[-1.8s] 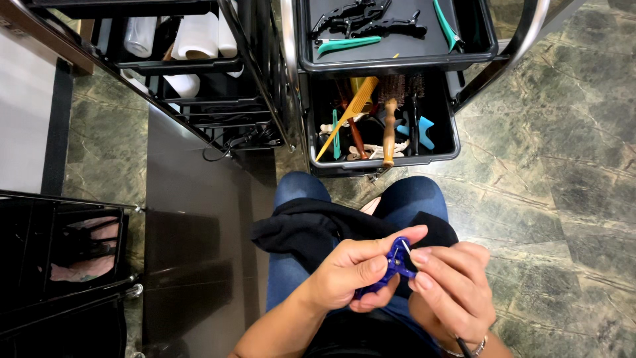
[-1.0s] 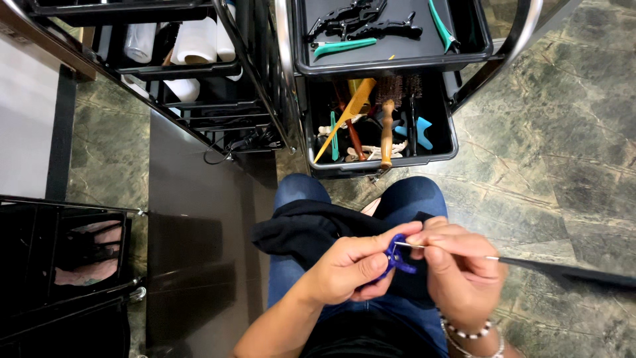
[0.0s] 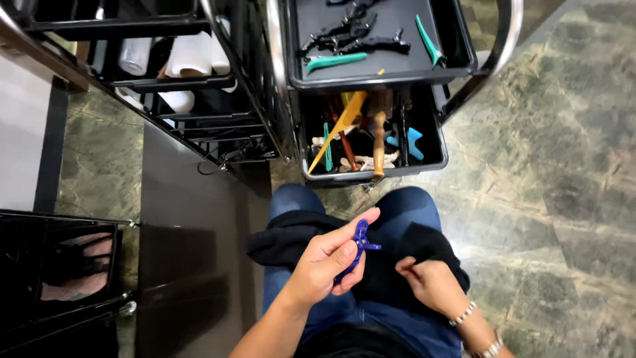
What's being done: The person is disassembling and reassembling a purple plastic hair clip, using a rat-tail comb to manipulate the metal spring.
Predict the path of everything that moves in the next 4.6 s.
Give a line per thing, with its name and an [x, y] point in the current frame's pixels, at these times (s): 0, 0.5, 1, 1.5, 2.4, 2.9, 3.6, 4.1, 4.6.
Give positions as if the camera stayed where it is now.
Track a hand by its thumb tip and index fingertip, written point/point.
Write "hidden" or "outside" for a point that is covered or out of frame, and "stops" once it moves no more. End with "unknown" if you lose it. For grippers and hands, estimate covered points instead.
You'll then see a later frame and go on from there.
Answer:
purple plastic hair clip: [359, 247] [347, 245] [341, 216] [338, 205] [335, 222] [392, 249] [345, 247] [357, 275] [358, 281]
black rat-tail comb with metal tail: [445, 210] [399, 195] [345, 201] [330, 171] [346, 130] stops
black towel: [363, 254] [363, 254] [363, 254] [363, 254] [363, 254] [363, 254] [380, 266] [347, 256] [318, 256]
left hand: [354, 245]/[373, 210] [344, 246]/[361, 211] [358, 218]/[363, 230] [351, 209]/[356, 198] [345, 233]/[353, 232] [398, 264]/[392, 255] [363, 248]/[346, 265] [357, 262]/[345, 269] [363, 248]/[342, 272]
right hand: [402, 272]/[409, 280] [407, 214]/[389, 219] [365, 270]/[360, 287] [379, 187]/[375, 214] [447, 216]/[441, 212] [427, 242]/[404, 210] [451, 264]/[436, 238] [404, 289]/[400, 268] [367, 300]/[385, 302]

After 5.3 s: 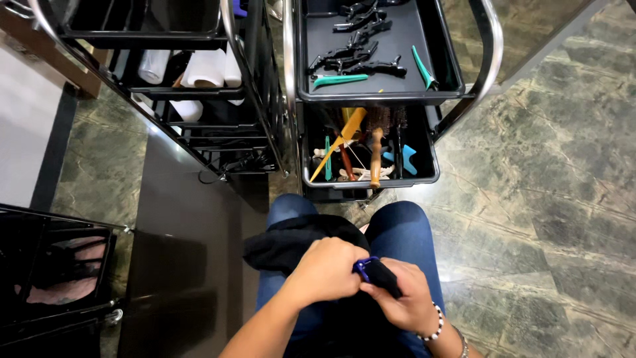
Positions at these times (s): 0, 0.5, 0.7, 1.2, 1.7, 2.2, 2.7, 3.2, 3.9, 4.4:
purple plastic hair clip: [363, 267] [373, 259] [373, 259] [371, 241] [370, 249] [371, 259] [368, 252] [368, 250] [367, 255] [363, 253]
left hand: [356, 280]/[356, 277] [373, 265]/[368, 269] [374, 265]/[369, 266] [360, 258]/[362, 239] [369, 255]/[380, 239] [368, 260]/[379, 245] [368, 259]/[374, 239] [371, 254]/[363, 237] [366, 255]/[381, 234] [364, 257]/[365, 234]
right hand: [361, 288]/[366, 272] [378, 274]/[379, 267] [379, 273]/[378, 267] [372, 255]/[378, 261] [372, 258]/[372, 251] [377, 267]/[376, 262] [378, 262]/[376, 263] [374, 250]/[373, 258] [370, 266]/[371, 258] [368, 259]/[363, 257]

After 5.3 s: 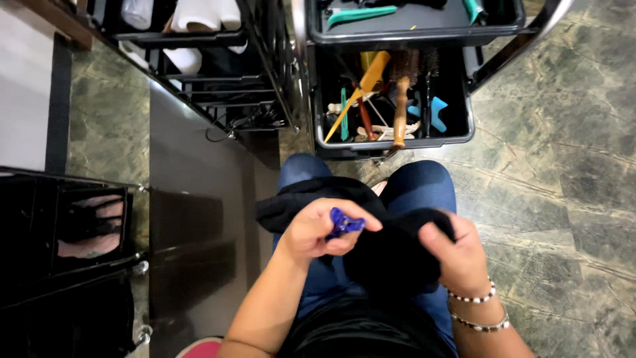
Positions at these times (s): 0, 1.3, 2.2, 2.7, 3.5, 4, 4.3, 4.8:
purple plastic hair clip: [341, 224] [365, 239] [382, 250] [374, 241] [360, 235] [355, 225] [370, 225] [370, 233]
black towel: [378, 234] [356, 207] [349, 202] [350, 204] [365, 207] [373, 207] [374, 201] [340, 203]
left hand: [329, 223]/[376, 225] [357, 235]/[384, 266] [375, 241]/[372, 267] [371, 236]/[374, 265] [364, 219]/[372, 258] [352, 211]/[364, 251] [369, 215]/[376, 251] [369, 218]/[370, 254]
right hand: [423, 230]/[416, 222] [409, 216]/[417, 239] [400, 268]/[389, 242] [412, 249]/[384, 237] [411, 190]/[389, 189] [415, 204]/[372, 214] [438, 189]/[403, 186] [383, 246]/[375, 233]

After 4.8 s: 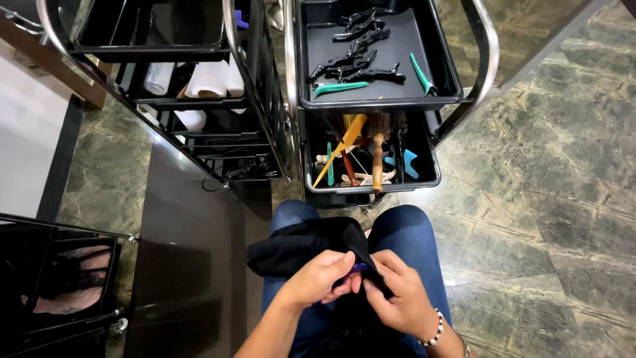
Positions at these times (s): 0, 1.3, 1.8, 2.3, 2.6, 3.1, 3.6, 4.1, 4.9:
purple plastic hair clip: [356, 270] [321, 355] [351, 303] [357, 296] [367, 271] [361, 267] [353, 264] [365, 269] [357, 272]
black towel: [328, 242] [318, 268] [337, 247] [334, 247] [327, 243] [329, 243] [316, 241] [352, 243] [354, 245]
right hand: [367, 281]/[360, 268] outside [384, 297]/[389, 281] [394, 293]/[396, 280] [381, 283]/[378, 267] [376, 283]/[366, 255] [385, 280]/[365, 255] [405, 251]/[389, 240] [424, 278]/[407, 263]

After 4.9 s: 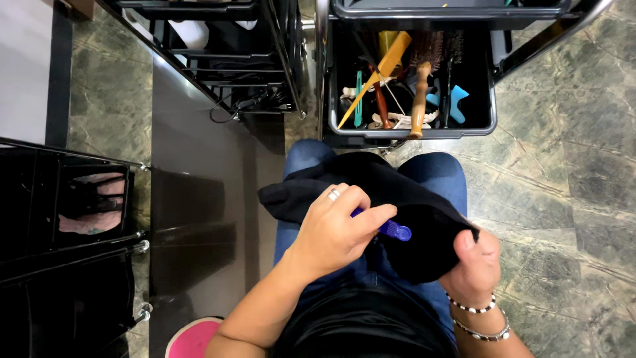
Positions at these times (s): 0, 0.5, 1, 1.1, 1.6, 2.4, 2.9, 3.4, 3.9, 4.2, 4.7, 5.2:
purple plastic hair clip: [388, 228] [385, 228] [383, 218] [381, 223] [379, 222] [366, 218] [322, 227] [304, 228] [339, 274] [350, 222] [371, 259] [363, 226]
black towel: [383, 194] [356, 184] [344, 184] [345, 183] [338, 191] [329, 194] [313, 190] [294, 198] [325, 213] [332, 196] [350, 198] [356, 191]
left hand: [371, 212]/[391, 209] [367, 211]/[395, 206] [385, 233]/[378, 211] [381, 239]/[378, 227] [384, 234]/[376, 237] [370, 224]/[364, 240] [321, 236]/[315, 243] [301, 225]/[295, 243] [344, 281]/[349, 274] [351, 232]/[346, 217] [374, 269]/[379, 249] [364, 231]/[364, 212]
right hand: [463, 239]/[442, 219] [406, 247]/[410, 234] [392, 233]/[398, 229] [390, 242]/[396, 238] [389, 237]/[390, 231] [390, 214]/[389, 206] [357, 221]/[353, 208] [337, 227]/[333, 212] [362, 293]/[362, 277] [361, 226]/[360, 218] [410, 217]/[404, 207] [403, 234]/[398, 224]

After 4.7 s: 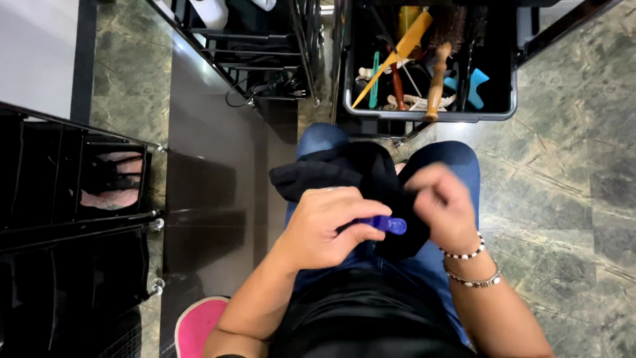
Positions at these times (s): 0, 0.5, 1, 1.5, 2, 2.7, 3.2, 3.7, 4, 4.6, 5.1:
purple plastic hair clip: [383, 223] [375, 192] [387, 195] [387, 197] [366, 194] [363, 174] [366, 175] [389, 172] [363, 175] [376, 175] [380, 175]
black towel: [363, 174] [369, 165] [365, 164] [363, 169] [396, 172] [391, 175] [380, 163] [380, 160] [352, 153] [345, 156] [354, 162]
left hand: [384, 232]/[391, 214] [377, 198]/[378, 179] [368, 191]/[382, 180] [361, 191]/[379, 179] [374, 200]/[370, 180] [371, 178]/[370, 163] [371, 179]/[369, 164] [392, 183]/[388, 167] [371, 182]/[369, 173] [374, 186]/[364, 182] [378, 182]/[370, 165]
right hand: [423, 194]/[417, 185] [415, 208]/[410, 199] [403, 212]/[398, 191] [402, 216]/[401, 182] [470, 161]/[434, 145] [445, 167]/[422, 152] [412, 186]/[415, 183] [440, 161]/[427, 168] [379, 188]/[379, 183] [375, 184]/[376, 176] [387, 191]/[376, 173]

